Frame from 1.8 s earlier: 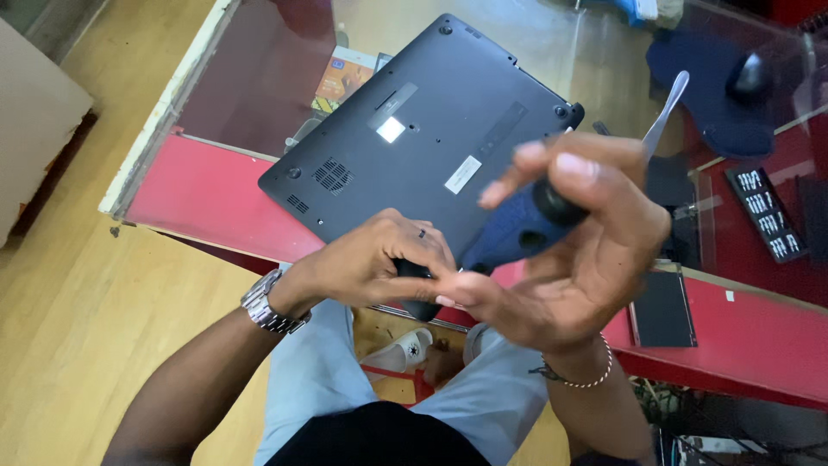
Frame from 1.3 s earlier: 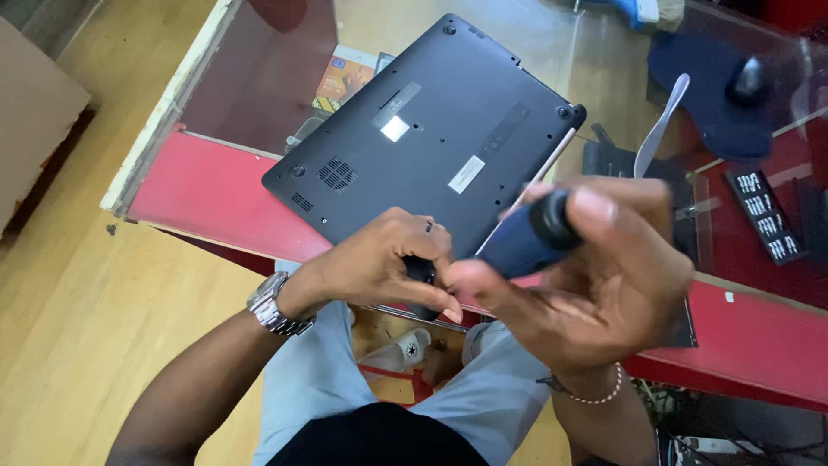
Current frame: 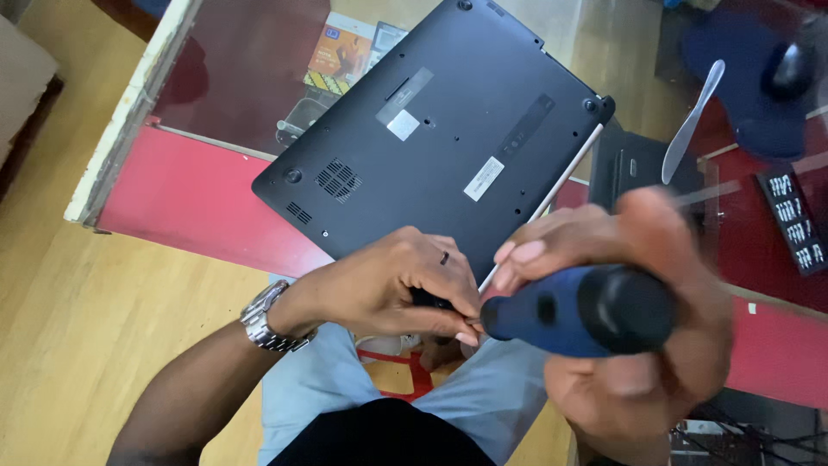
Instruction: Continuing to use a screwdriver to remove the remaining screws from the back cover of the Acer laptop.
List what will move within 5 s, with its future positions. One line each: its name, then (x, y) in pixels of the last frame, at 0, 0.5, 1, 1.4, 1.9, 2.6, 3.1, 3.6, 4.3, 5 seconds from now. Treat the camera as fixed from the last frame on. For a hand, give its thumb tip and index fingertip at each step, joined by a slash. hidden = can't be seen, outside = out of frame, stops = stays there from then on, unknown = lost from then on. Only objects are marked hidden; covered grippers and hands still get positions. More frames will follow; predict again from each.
blue-handled screwdriver: (563, 312) (582, 291) (596, 296) (585, 279) (580, 291) (590, 284) (603, 287) (617, 326) (599, 295) (604, 292)
left hand: (473, 345)/(484, 344) (478, 343)/(491, 337) (479, 346)/(493, 334) (485, 353)/(471, 323) (483, 346)/(459, 320) (477, 338)/(487, 334) (487, 352)/(465, 323) (485, 352)/(483, 333) (487, 349)/(470, 325) (483, 350)/(498, 336)
right hand: (620, 387)/(675, 225) (644, 228)/(548, 237) (568, 304)/(601, 228) (512, 333)/(631, 228) (489, 340)/(544, 271) (522, 325)/(558, 224) (518, 326)/(590, 227) (511, 341)/(584, 228) (497, 332)/(593, 233) (538, 341)/(611, 224)

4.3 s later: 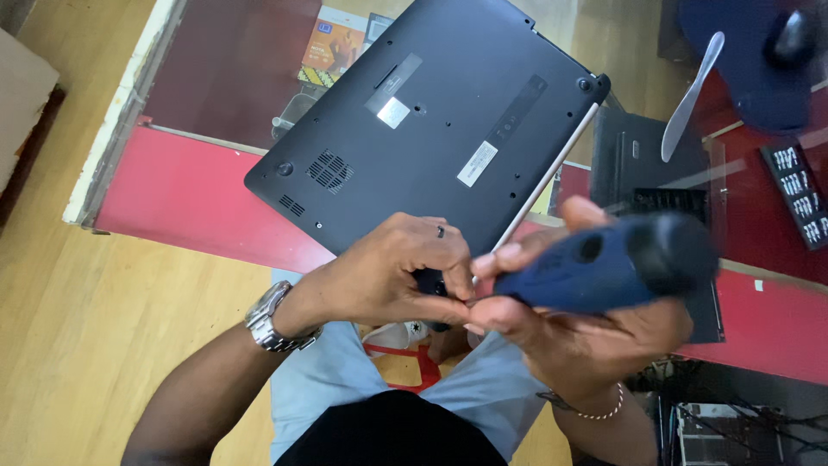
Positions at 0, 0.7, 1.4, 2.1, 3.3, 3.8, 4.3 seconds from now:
blue-handled screwdriver: (589, 271) (593, 266) (558, 259) (575, 255) (601, 258) (820, 184) outside
left hand: (481, 332)/(464, 309) (478, 333)/(492, 319) (478, 329)/(459, 308) (470, 322)/(478, 314) (477, 334)/(462, 304) (489, 284)/(506, 255) (607, 183)/(611, 164)
right hand: (487, 313)/(581, 208) (527, 320)/(599, 198) (479, 309)/(556, 223) (501, 302)/(553, 233) (508, 299)/(575, 212) (698, 225)/(823, 149) outside

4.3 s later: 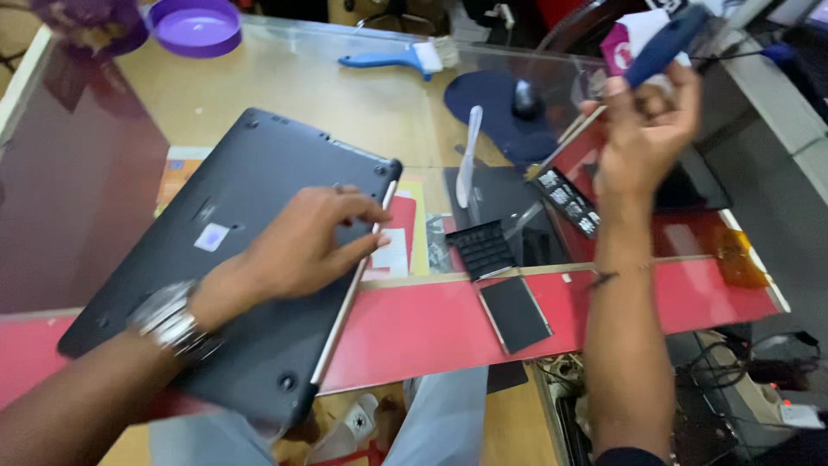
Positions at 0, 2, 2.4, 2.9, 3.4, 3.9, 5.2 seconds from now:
black Acer laptop: (246, 259) (260, 258) (247, 268) (265, 279) (253, 288) (259, 274) (175, 264)
blue-handled screwdriver: (653, 54) (516, 224) (372, 408) (361, 404) (427, 375) (514, 330) (317, 336)
left hand: (390, 246)/(394, 229) (136, 360)/(103, 283) (178, 429)/(88, 306) (209, 439)/(84, 316) (261, 459)/(153, 436) (285, 455)/(230, 415) (271, 244)/(316, 218)
right hand: (615, 86)/(663, 72) (504, 241)/(504, 234) (330, 435)/(359, 388) (319, 432)/(369, 355) (393, 392)/(415, 340) (531, 343)/(496, 326) (296, 381)/(309, 322)

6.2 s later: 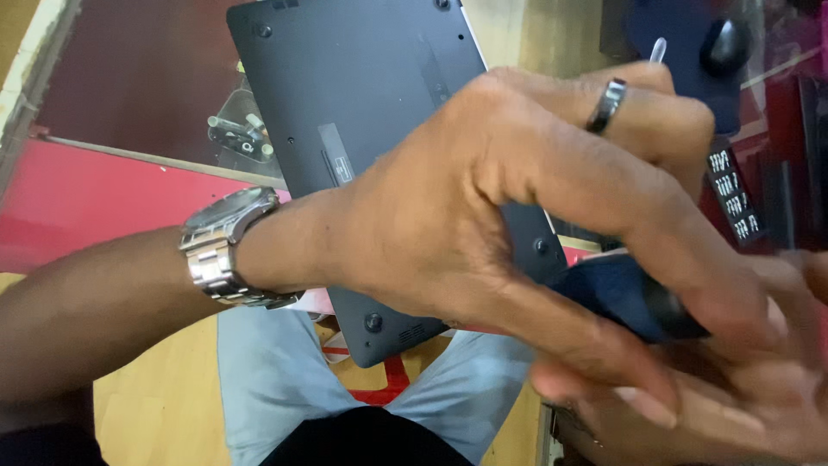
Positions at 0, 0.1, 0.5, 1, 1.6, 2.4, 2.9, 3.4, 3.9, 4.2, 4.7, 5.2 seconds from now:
blue-handled screwdriver: (608, 295) (599, 308) (618, 330) (620, 347) (604, 331) (622, 346) (613, 338) (619, 327) (622, 347) (624, 334) (620, 320) (624, 340)
left hand: (620, 298)/(694, 282) (617, 317)/(691, 305) (559, 345)/(626, 345) (470, 346)/(496, 352) (471, 364)/(465, 338) (475, 365)/(473, 342) (479, 369)/(483, 352) (487, 358)/(507, 353) (479, 373)/(468, 339) (480, 365)/(512, 352) (481, 366)/(477, 336) (481, 365)/(482, 348)
right hand: outside/(820, 250) outside (764, 398)/(685, 283) (693, 346)/(560, 286) (755, 364)/(670, 288) (661, 376)/(772, 321) (651, 384)/(614, 310) (745, 365)/(721, 278) (701, 407)/(730, 294) (666, 372)/(697, 304) (594, 359)/(735, 286) (656, 377)/(662, 334)

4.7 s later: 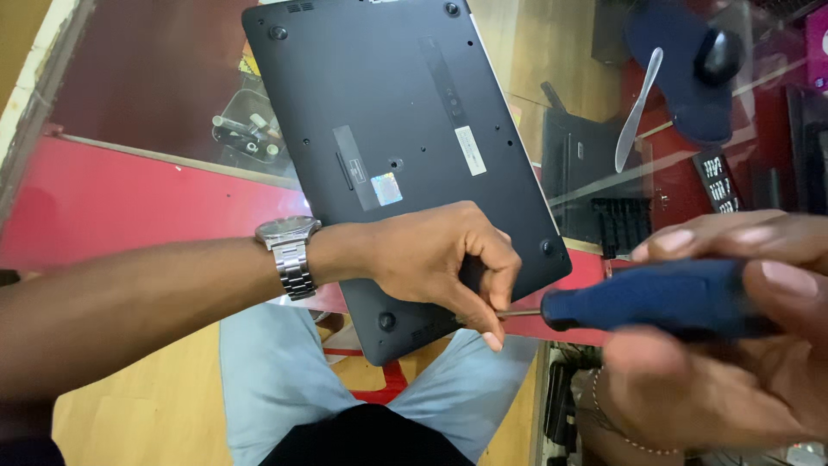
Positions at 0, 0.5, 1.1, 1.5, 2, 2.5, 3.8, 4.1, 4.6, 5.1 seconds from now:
blue-handled screwdriver: (640, 302) (642, 321) (637, 317) (635, 306) (637, 309) (636, 312) (628, 287) (638, 301) (632, 320) (642, 306)
left hand: (497, 352)/(492, 323) (497, 351)/(497, 334) (497, 350)/(503, 340) (490, 360)/(482, 320) (490, 357)/(479, 318) (487, 355)/(480, 323) (485, 360)/(470, 316) (487, 355)/(480, 341) (486, 359)/(489, 343) (485, 360)/(466, 328)
right hand: (615, 339)/(750, 268) (677, 354)/(675, 317) (645, 428)/(781, 318) (632, 311)/(776, 266) (628, 325)/(739, 273) (650, 320)/(727, 188) (615, 306)/(808, 258) (664, 311)/(733, 234) (655, 371)/(745, 270) (729, 327)/(738, 235)

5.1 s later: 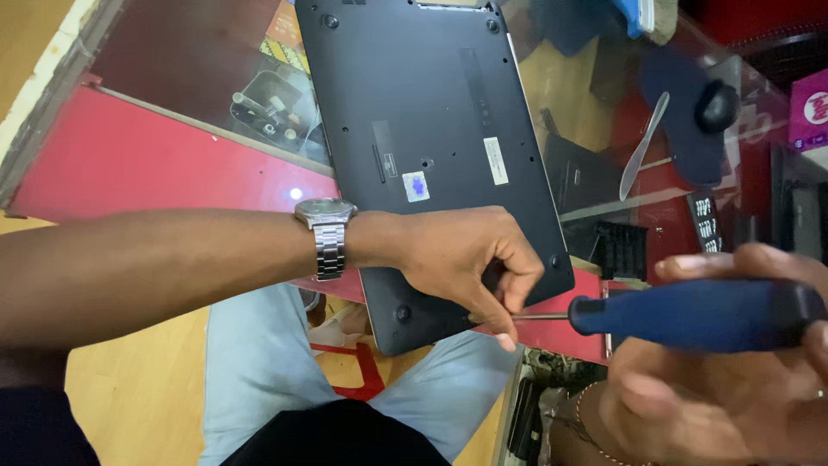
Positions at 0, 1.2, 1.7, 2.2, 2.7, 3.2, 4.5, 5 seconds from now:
blue-handled screwdriver: (679, 316) (714, 319) outside outside outside outside (729, 294) (677, 313)
left hand: (513, 357)/(495, 325) (523, 355)/(523, 320) (572, 256)/(576, 247) (669, 232)/(662, 227) (674, 239)/(665, 237) (674, 234)/(668, 232) (401, 379)/(440, 284) (428, 392)/(440, 299)
right hand: (763, 339)/(773, 261) (706, 317)/(825, 326) outside outside outside outside (750, 305)/outside (692, 328)/(761, 292)

